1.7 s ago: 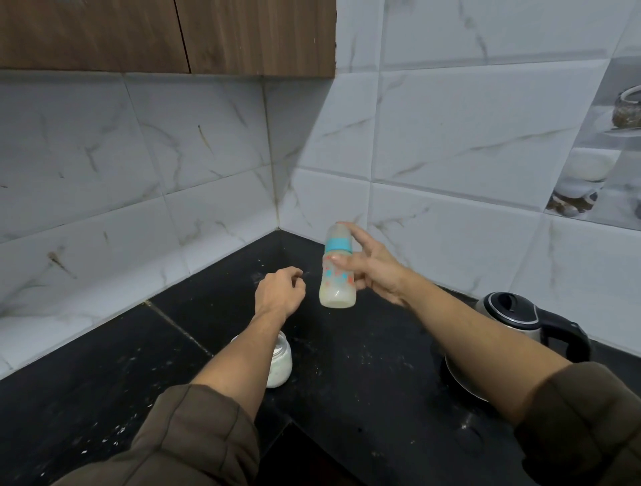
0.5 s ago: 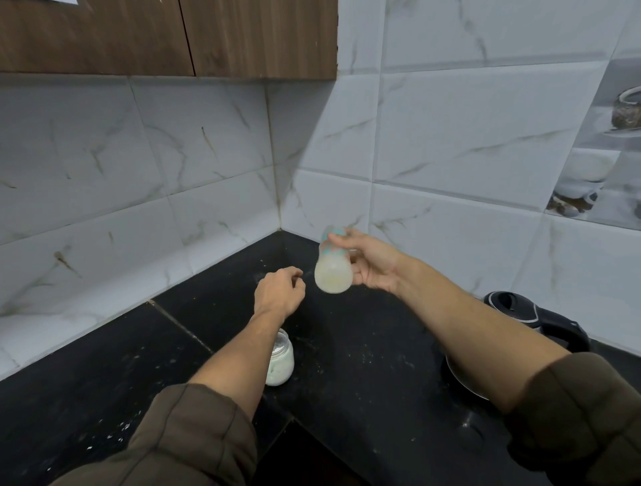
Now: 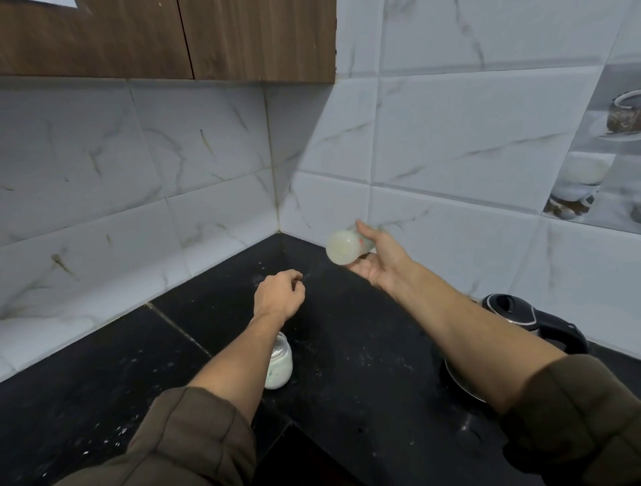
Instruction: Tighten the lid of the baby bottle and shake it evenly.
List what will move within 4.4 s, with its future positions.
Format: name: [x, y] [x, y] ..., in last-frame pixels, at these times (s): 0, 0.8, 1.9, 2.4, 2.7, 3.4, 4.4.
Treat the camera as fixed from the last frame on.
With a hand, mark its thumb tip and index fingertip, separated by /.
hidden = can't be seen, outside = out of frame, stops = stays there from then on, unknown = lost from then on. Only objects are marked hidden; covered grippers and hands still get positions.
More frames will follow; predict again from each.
baby bottle with teal collar: [349, 246] [355, 234] [330, 250] [348, 234] [336, 248] [338, 245] [343, 244]
right hand: [350, 227]/[349, 237] [355, 214]/[363, 214] [327, 237]/[339, 201] [344, 222]/[367, 200] [332, 233]/[345, 204] [334, 226]/[339, 209] [341, 220]/[343, 228]

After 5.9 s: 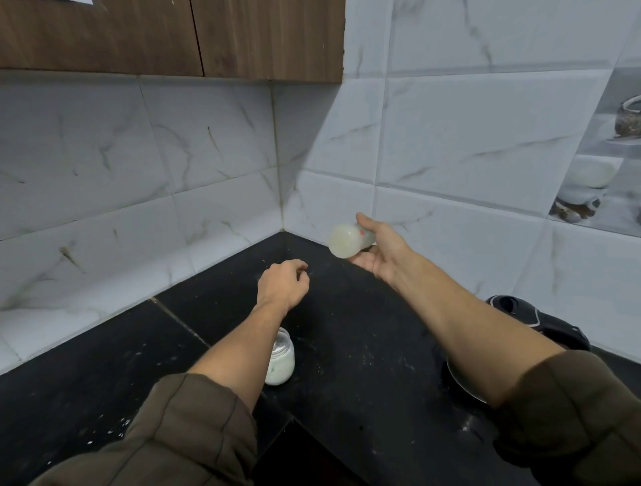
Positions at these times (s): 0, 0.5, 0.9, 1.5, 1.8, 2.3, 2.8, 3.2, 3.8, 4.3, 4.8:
baby bottle with teal collar: [351, 240] [337, 259] [334, 258] [347, 224] [335, 242] [347, 227] [358, 218] [361, 219] [333, 258] [337, 255] [347, 242]
right hand: [345, 222]/[346, 232] [331, 234]/[331, 237] [332, 231]/[332, 234] [346, 211]/[365, 192] [334, 226]/[348, 198] [347, 211]/[366, 196] [352, 207]/[376, 194] [353, 208]/[376, 193] [329, 242]/[337, 213] [335, 227]/[336, 233] [344, 223]/[345, 233]

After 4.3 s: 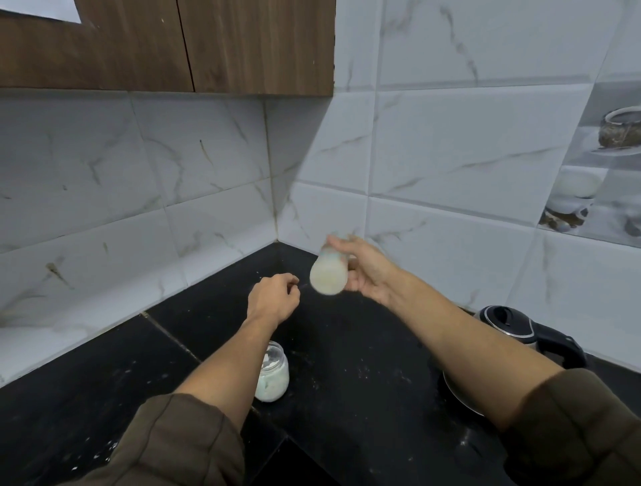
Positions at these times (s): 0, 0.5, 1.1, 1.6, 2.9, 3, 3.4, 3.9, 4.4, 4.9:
baby bottle with teal collar: [330, 269] [339, 255] [330, 276] [340, 254] [337, 242] [329, 256] [329, 257] [340, 242] [347, 234] [332, 248]
right hand: [327, 241]/[328, 246] [336, 237]/[338, 246] [323, 245]/[326, 249] [339, 232]/[342, 241] [332, 228]/[342, 210] [323, 244]/[329, 218] [323, 243]/[329, 219] [343, 218]/[356, 211] [344, 214]/[354, 216] [329, 228]/[335, 225]

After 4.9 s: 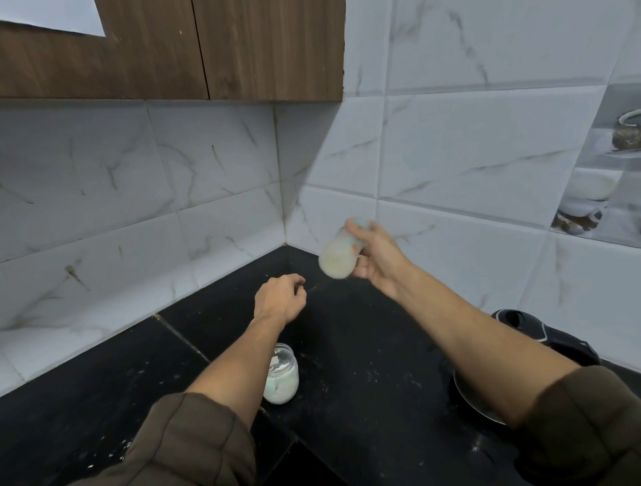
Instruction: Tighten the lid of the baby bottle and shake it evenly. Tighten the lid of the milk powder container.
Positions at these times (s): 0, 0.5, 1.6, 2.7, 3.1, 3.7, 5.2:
baby bottle with teal collar: [344, 251] [332, 271] [357, 248] [396, 369] [399, 381] [393, 378] [393, 378]
round lavender jar lid: hidden hidden hidden [251, 360] [251, 360] hidden [240, 308]
left hand: [300, 285]/[304, 279] [306, 287]/[306, 282] [298, 286]/[302, 278] [358, 343]/[361, 337] [351, 349]/[355, 343] [290, 301]/[292, 293] [217, 322]/[224, 316]
right hand: [340, 231]/[346, 228] [325, 254]/[329, 237] [354, 229]/[359, 230] [381, 374]/[404, 347] [384, 392]/[408, 363] [351, 294]/[355, 290] [233, 319]/[252, 299]

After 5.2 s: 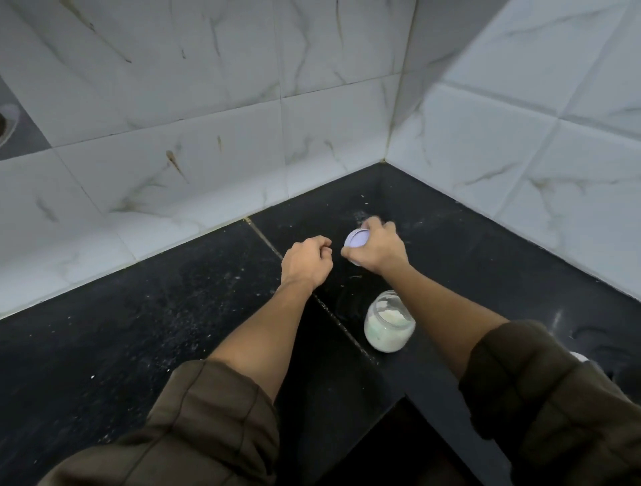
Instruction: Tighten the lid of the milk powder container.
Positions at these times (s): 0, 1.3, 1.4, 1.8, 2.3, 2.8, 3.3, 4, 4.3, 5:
glass jar of milk powder: [389, 323] [389, 333] [390, 332] [390, 331] [389, 332] [388, 331] [390, 332] [397, 322] [482, 300] [550, 333]
round lavender jar lid: [358, 241] [392, 309] [392, 307] [399, 313] [395, 307] [395, 307] [392, 306] [404, 298] [495, 274] [571, 307]
left hand: [324, 249]/[329, 243] [410, 345]/[385, 303] [409, 344]/[384, 302] [412, 347]/[385, 304] [411, 347]/[383, 303] [409, 345]/[381, 304] [411, 347]/[383, 307] [420, 339]/[394, 291] [466, 309]/[444, 258] [522, 296]/[505, 265]
right hand: [345, 252]/[367, 230] [376, 321]/[394, 292] [376, 320]/[398, 295] [396, 302]/[429, 321] [379, 316]/[404, 288] [385, 305]/[406, 286] [378, 314]/[393, 282] [393, 307]/[408, 293] [473, 282]/[498, 268] [544, 313]/[574, 304]

